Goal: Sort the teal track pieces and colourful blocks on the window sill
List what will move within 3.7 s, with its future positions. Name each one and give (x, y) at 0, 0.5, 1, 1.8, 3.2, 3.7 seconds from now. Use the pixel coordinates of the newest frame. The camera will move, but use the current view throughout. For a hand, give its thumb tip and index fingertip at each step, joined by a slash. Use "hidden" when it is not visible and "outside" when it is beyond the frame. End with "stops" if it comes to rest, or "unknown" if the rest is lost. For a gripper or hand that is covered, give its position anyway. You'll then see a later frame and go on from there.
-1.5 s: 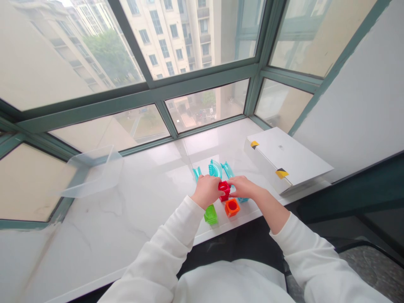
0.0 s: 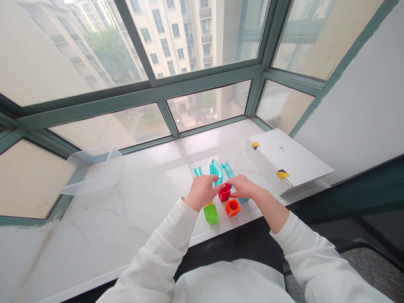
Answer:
teal hollow block: hidden (170, 228) (169, 228) (150, 251) (188, 233) (224, 205)
left hand: (223, 185)/(220, 181) (163, 210)/(162, 205) (170, 232)/(172, 220) (162, 256)/(154, 236) (184, 240)/(189, 233) (219, 215)/(219, 213)

